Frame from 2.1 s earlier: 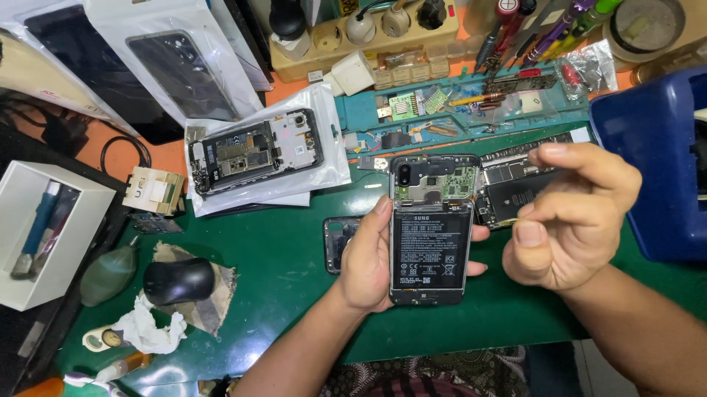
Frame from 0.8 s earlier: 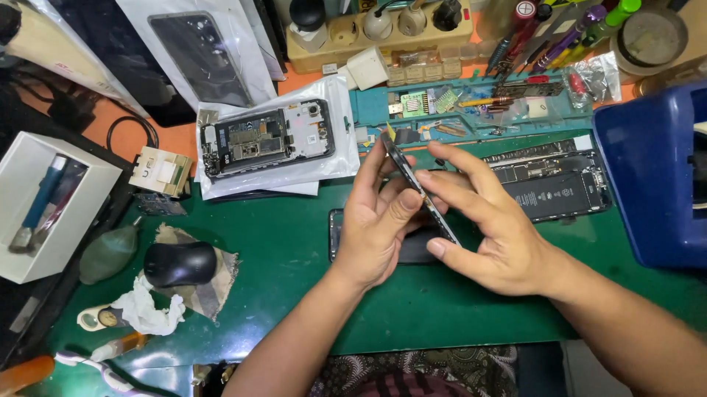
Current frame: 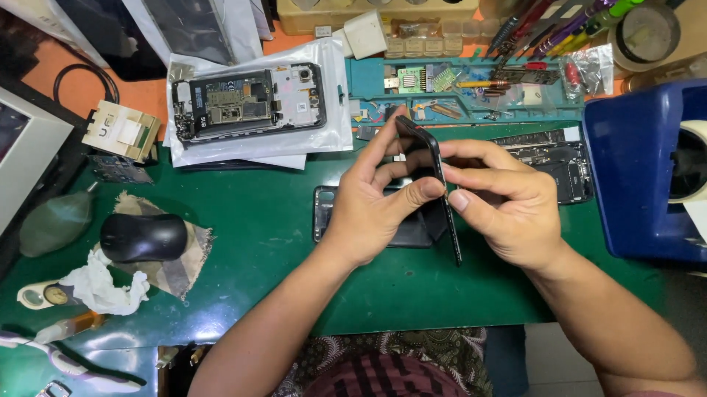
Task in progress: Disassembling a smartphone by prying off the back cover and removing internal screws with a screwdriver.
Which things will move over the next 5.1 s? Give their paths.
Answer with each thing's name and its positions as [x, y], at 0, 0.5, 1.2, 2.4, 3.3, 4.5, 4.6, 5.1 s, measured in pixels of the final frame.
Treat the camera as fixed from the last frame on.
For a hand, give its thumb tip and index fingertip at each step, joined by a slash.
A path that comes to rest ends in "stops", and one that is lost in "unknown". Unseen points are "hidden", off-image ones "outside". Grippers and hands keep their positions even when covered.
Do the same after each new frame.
black smartphone with exposed battery and green board: [433, 185] [428, 180] [420, 178] [419, 179] [434, 146] [430, 209] stops
left hand: [438, 186]/[403, 111] [439, 187]/[398, 109] [432, 185]/[389, 111] [429, 185]/[389, 113] [405, 156]/[395, 113] [419, 185]/[419, 216] [421, 185]/[444, 191] [417, 176]/[446, 173]
right hand: [452, 193]/[446, 172] [452, 195]/[449, 174] [454, 194]/[452, 171] [453, 193]/[447, 170] [465, 157]/[449, 130] [473, 179]/[472, 162] [473, 180]/[473, 163] [473, 173]/[472, 157]

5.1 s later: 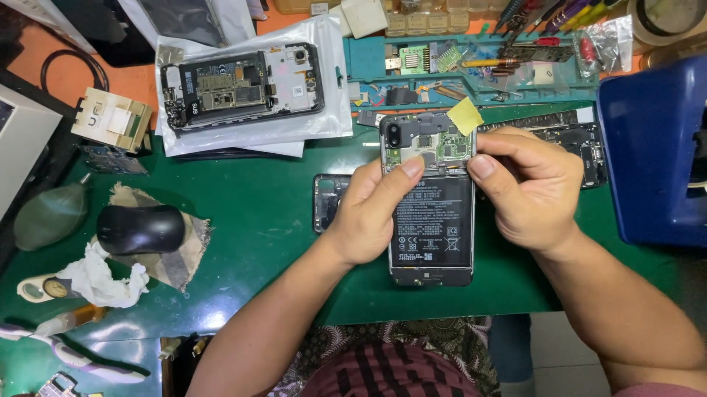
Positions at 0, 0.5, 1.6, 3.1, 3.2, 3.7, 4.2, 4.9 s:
black smartphone with exposed battery and green board: [430, 198] [436, 204] [438, 205] [437, 211] [438, 211] [438, 213] [440, 213] [380, 171]
small piece of yellow tape: [465, 116] [478, 132] [448, 200] [458, 204] [459, 205] [459, 205] [462, 205] [364, 146]
left hand: [418, 165]/[448, 161] [427, 176]/[413, 208] [429, 183]/[438, 201] [450, 196]/[461, 181] [450, 195]/[460, 188] [451, 198]/[460, 185] [454, 199]/[465, 181] [349, 147]/[384, 127]
right hand: [477, 160]/[476, 143] [506, 150]/[490, 144] [459, 197]/[472, 195] [503, 186]/[484, 124] [506, 184]/[486, 124] [512, 181]/[486, 127] [514, 182]/[488, 128] [542, 232]/[519, 135]

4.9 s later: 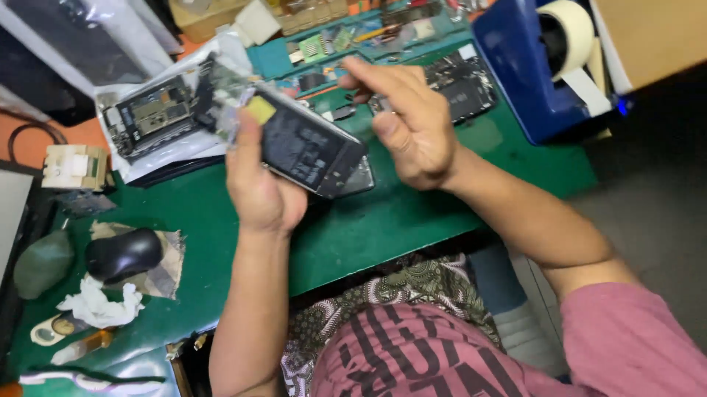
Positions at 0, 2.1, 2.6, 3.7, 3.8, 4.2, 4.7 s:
black smartphone with exposed battery and green board: [281, 127] [289, 249] [277, 246] [283, 244] [285, 244] [293, 247] [302, 253]
small piece of yellow tape: [260, 109] [260, 236] [252, 233] [258, 230] [259, 229] [267, 231] [274, 237]
braided multi-head charging cable with blue light: [623, 108] [591, 242] [479, 284] [493, 225] [493, 226] [499, 266] [479, 262]
left hand: [245, 112]/[272, 92] [268, 286]/[280, 207] [243, 282]/[272, 205] [261, 276]/[272, 201] [264, 276]/[272, 200] [273, 282]/[282, 202] [291, 293]/[289, 206]
right hand: [384, 121]/[351, 61] [565, 249]/[566, 242] [409, 301]/[389, 307] [437, 233]/[415, 222] [421, 254]/[417, 218] [404, 282]/[399, 262] [385, 267]/[382, 252]

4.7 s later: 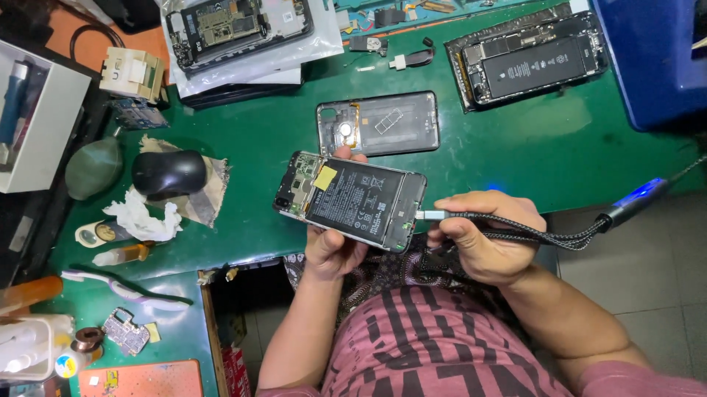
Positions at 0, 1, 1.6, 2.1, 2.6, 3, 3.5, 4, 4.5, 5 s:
black smartphone with exposed battery and green board: [350, 201] [355, 209] [396, 172] [389, 171] stops
small piece of yellow tape: [325, 178] [331, 197] hidden hidden hidden hidden hidden hidden hidden hidden
braided multi-head charging cable with blue light: [558, 239] [558, 217] [564, 157] [554, 149] stops
left hand: [336, 238]/[342, 150] [387, 253]/[348, 166] [398, 194]/[387, 185] [397, 200]/[398, 200] stops
right hand: [449, 224]/[445, 210] [459, 209]/[456, 200] [493, 158]/[479, 173] [494, 159]/[490, 174] [494, 162]/[491, 177] stops

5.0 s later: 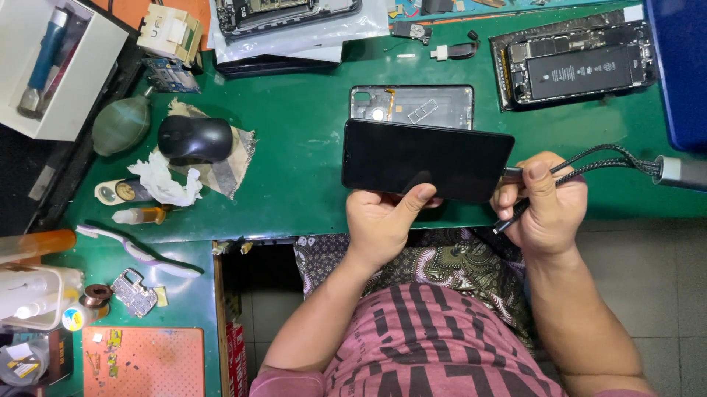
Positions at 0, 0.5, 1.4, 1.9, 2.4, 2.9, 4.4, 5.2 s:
black smartphone with exposed battery and green board: [425, 160] [425, 160] [413, 217] [331, 241] [331, 176] [337, 178] [436, 184] [419, 179]
small piece of yellow tape: hidden hidden [385, 208] [302, 228] [342, 154] [353, 159] [440, 191] [436, 187]
braided multi-head charging cable with blue light: [603, 156] [602, 156] [586, 198] outside outside hidden outside hidden
left hand: [432, 192]/[431, 190] [430, 191]/[430, 189] [437, 264]/[382, 128] [369, 283]/[283, 161] [326, 194]/[355, 141] [331, 197]/[369, 152] [434, 224]/[426, 140] [421, 215]/[423, 147]
right hand: [536, 163]/[525, 181] [531, 164]/[525, 175] [498, 192]/[495, 181] outside/[695, 202] outside [678, 176]/[672, 203] outside unknown

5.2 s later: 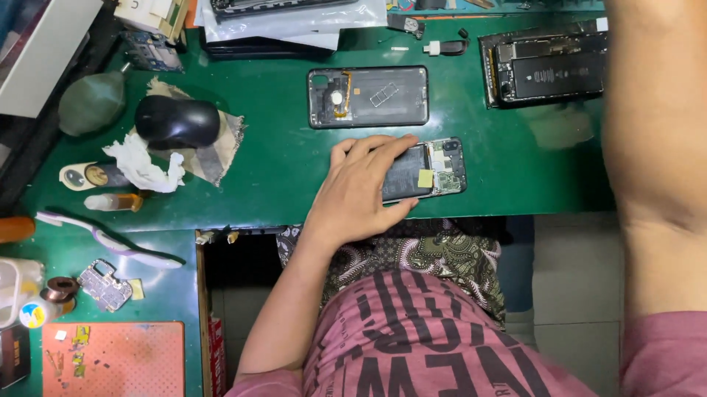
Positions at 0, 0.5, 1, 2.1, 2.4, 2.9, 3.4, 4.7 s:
black precision screwdriver with red cap: hidden [520, 138] [497, 140] [449, 138] [448, 122] [447, 112] [456, 111] [474, 94]
left hand: [409, 208]/[413, 142] [429, 206]/[401, 130] [432, 208]/[401, 137] [421, 192]/[403, 163] [373, 171]/[374, 163] [380, 169]/[371, 152] [423, 145]/[452, 64] [418, 135]/[432, 117]

